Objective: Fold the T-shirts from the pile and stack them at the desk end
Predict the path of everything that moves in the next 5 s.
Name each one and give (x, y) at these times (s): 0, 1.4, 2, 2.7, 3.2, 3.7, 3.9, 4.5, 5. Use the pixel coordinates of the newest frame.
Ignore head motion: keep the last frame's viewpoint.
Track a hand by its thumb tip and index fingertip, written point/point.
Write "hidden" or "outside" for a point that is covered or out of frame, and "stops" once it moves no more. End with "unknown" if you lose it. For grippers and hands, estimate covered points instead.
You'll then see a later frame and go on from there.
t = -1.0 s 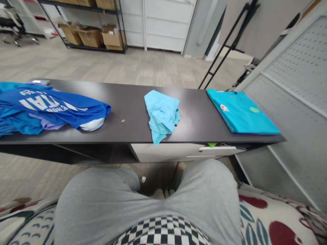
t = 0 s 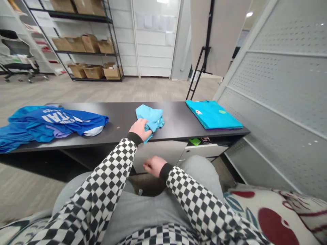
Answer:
light blue T-shirt: (151, 119) (140, 133) (145, 132) (145, 132) (144, 132) (145, 134) (144, 133) (145, 132) (152, 133)
left hand: (152, 130)/(149, 125) (107, 117)/(111, 116) (134, 124)/(134, 128) (141, 138)/(141, 133) (129, 121)/(127, 119) (123, 125)/(121, 123) (122, 122)/(120, 124) (122, 119)/(118, 117) (139, 130)/(135, 137)
right hand: (143, 166)/(144, 169) (158, 140)/(157, 141) (157, 134)/(161, 127) (156, 129)/(153, 123) (162, 121)/(162, 123) (165, 123)/(166, 118) (171, 116)/(172, 118) (167, 120)/(168, 121) (170, 117)/(172, 120)

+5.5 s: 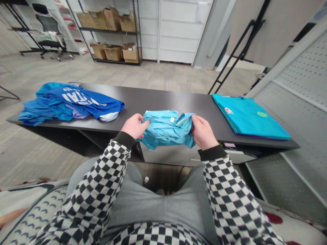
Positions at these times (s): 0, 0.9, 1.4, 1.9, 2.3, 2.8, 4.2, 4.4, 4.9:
light blue T-shirt: (167, 129) (169, 130) (168, 138) (170, 144) (170, 150) (169, 146) (168, 124) stops
left hand: (151, 122)/(145, 123) (125, 99)/(123, 95) (129, 103)/(126, 102) (138, 124)/(128, 125) (133, 131)/(129, 137) (123, 117)/(125, 117) (152, 92)/(148, 93) (159, 90)/(157, 90) (168, 98)/(165, 92)
right hand: (191, 114)/(190, 122) (226, 109)/(208, 113) (225, 112)/(217, 116) (231, 124)/(226, 123) (229, 137)/(225, 133) (229, 125)/(226, 123) (191, 96)/(194, 97) (192, 93)/(193, 93) (178, 101)/(179, 94)

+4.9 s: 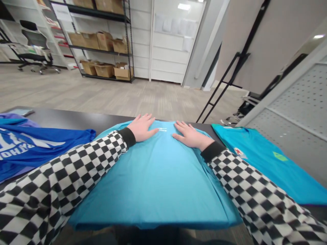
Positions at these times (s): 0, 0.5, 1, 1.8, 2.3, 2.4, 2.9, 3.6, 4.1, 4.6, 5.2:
light blue T-shirt: (159, 171) (159, 172) (166, 171) (166, 171) (166, 171) (166, 171) (165, 171) (162, 173) (161, 174) (159, 174) (145, 171)
pile of blue and purple T-shirts: (28, 146) (28, 146) outside (13, 146) outside outside outside stops
left hand: (158, 131)/(155, 120) (158, 135)/(155, 122) (93, 128)/(90, 126) outside outside outside (85, 140)/(84, 143) (122, 146)/(119, 131) (135, 138)/(132, 126) (148, 128)/(144, 120) (135, 125)/(132, 117)
right hand: (171, 135)/(172, 124) (173, 135)/(174, 123) (174, 134)/(174, 123) (175, 133)/(174, 123) (174, 133)/(174, 123) (174, 133)/(174, 123) (173, 133)/(173, 124) (173, 134)/(172, 124) (173, 136)/(173, 124) (173, 135)/(173, 122) (202, 144)/(202, 142)

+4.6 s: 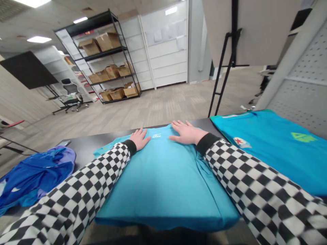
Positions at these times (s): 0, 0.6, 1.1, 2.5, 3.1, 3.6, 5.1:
light blue T-shirt: (162, 176) (149, 174) (157, 175) (143, 161) (150, 174) (159, 175) (153, 175)
left hand: (148, 135)/(146, 129) (139, 135)/(137, 128) (181, 135)/(180, 129) (201, 180)/(202, 159) (116, 147)/(114, 140) (120, 144)/(117, 136) (137, 140)/(136, 132)
right hand: (169, 137)/(170, 124) (201, 140)/(201, 138) (193, 136)/(194, 135) (194, 133)/(198, 130) (179, 140)/(178, 131) (182, 140)/(182, 129) (183, 132)/(185, 124)

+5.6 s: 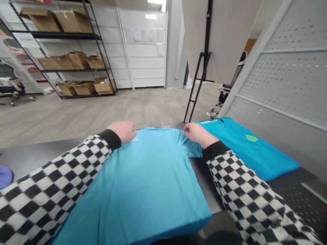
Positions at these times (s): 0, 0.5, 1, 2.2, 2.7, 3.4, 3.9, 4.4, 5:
light blue T-shirt: (141, 184) (145, 181) (144, 183) (133, 157) (134, 158) (134, 155) (144, 186) stops
left hand: (134, 133)/(132, 131) (159, 136)/(157, 130) (166, 139)/(163, 129) (197, 176)/(196, 157) (197, 172)/(192, 151) (191, 156)/(186, 141) (170, 142)/(167, 132) stops
right hand: (186, 132)/(184, 133) (188, 134)/(186, 133) (183, 134)/(183, 135) (184, 133)/(186, 134) (184, 133)/(185, 133) (181, 128)/(180, 129) (178, 131)/(176, 131) (176, 127)/(174, 123) (174, 128)/(178, 123)

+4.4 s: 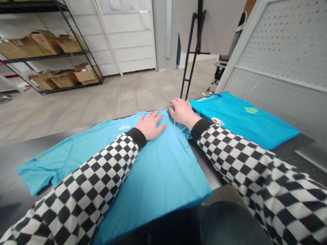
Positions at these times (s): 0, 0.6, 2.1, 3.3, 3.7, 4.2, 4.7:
left hand: (166, 124)/(161, 115) (166, 124)/(161, 114) (172, 125)/(170, 114) (185, 128)/(179, 114) (185, 125)/(181, 113) (178, 118)/(176, 111) (174, 120)/(174, 113)
right hand: (170, 109)/(168, 104) (168, 110)/(173, 103) (183, 114)/(181, 115) (181, 113)/(185, 114) (173, 105)/(173, 114) (176, 115)/(184, 125) (169, 124)/(180, 131)

